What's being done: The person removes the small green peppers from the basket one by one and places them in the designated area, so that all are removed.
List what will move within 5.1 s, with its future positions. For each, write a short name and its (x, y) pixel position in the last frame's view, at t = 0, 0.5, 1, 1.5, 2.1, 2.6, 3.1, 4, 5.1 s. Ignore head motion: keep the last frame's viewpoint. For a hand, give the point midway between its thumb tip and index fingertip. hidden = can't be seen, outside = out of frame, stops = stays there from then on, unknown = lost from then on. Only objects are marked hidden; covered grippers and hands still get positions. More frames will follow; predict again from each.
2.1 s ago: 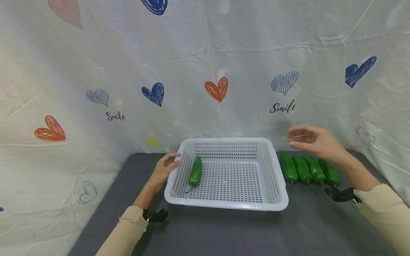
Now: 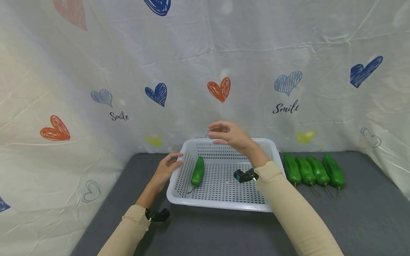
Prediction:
right hand: (209, 132) (200, 143) (198, 155) (198, 159) (196, 162) (193, 163) (193, 166) (193, 167) (193, 157)

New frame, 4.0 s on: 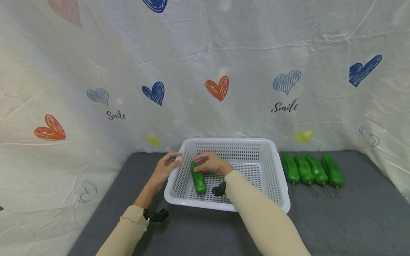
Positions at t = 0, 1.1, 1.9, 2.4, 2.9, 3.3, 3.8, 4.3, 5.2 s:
small green pepper: (199, 178) (198, 171) (203, 163) (210, 158) (222, 155) (236, 155) (258, 153) (281, 154) (331, 162)
right hand: (191, 166) (191, 157) (197, 149) (205, 142) (217, 140) (231, 138) (254, 136) (279, 136) (330, 145)

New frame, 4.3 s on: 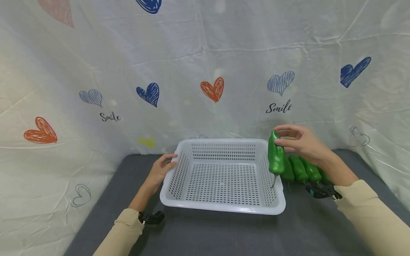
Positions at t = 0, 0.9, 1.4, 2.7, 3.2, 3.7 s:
small green pepper: (276, 154) (324, 162) (338, 166) (348, 170) (344, 172) (341, 171)
right hand: (273, 137) (323, 144) (335, 147) (339, 154) (338, 156) (336, 157)

